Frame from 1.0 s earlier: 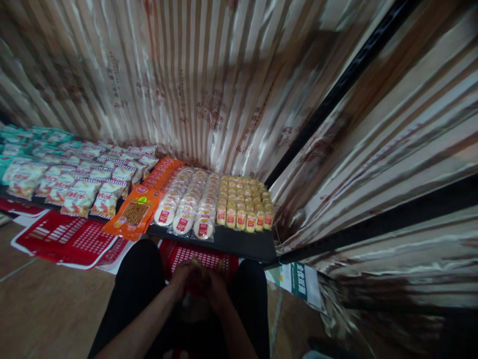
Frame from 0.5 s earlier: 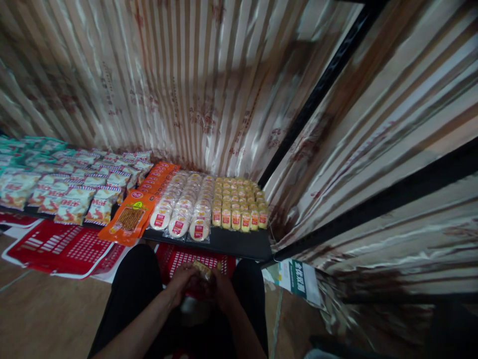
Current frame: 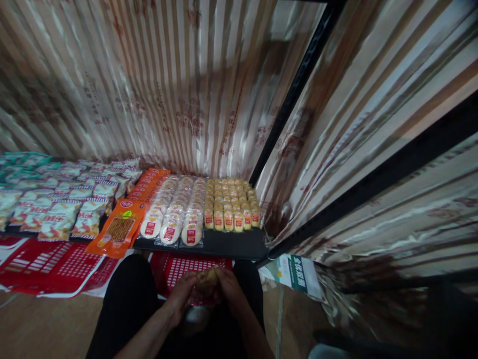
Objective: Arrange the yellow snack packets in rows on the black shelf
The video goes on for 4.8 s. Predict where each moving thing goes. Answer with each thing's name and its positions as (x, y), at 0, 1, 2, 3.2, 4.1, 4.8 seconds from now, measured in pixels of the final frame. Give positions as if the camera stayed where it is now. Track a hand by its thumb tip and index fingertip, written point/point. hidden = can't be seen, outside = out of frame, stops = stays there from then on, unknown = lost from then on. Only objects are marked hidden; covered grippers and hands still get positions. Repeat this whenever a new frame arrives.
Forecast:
yellow snack packet with red label: (207, 278) (219, 263) (252, 234) (260, 228) (258, 223) (258, 222)
left hand: (203, 274)/(203, 278) (212, 264)/(221, 278) (248, 241)/(249, 242) (256, 232)/(254, 235) (255, 229)/(251, 232) (255, 229)/(250, 233)

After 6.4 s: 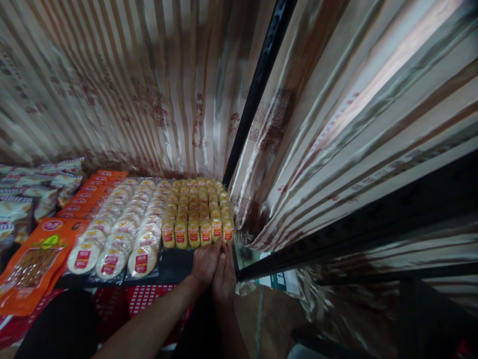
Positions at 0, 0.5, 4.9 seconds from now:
left hand: (220, 250)/(222, 240) (218, 253)/(219, 247) (156, 293)/(155, 297)
right hand: (223, 256)/(224, 244) (224, 256)/(224, 244) (155, 292)/(156, 292)

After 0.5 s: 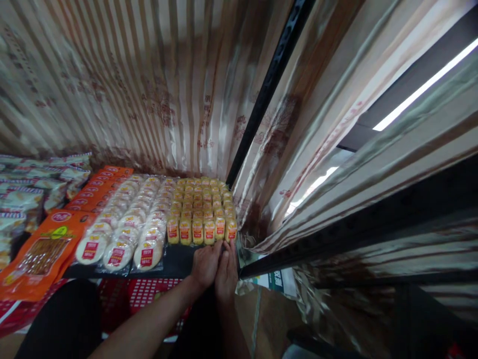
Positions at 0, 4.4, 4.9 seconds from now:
left hand: (221, 251)/(222, 245) (158, 287)/(157, 291) (155, 289)/(153, 294)
right hand: (227, 253)/(226, 243) (157, 286)/(158, 286) (151, 313)/(149, 302)

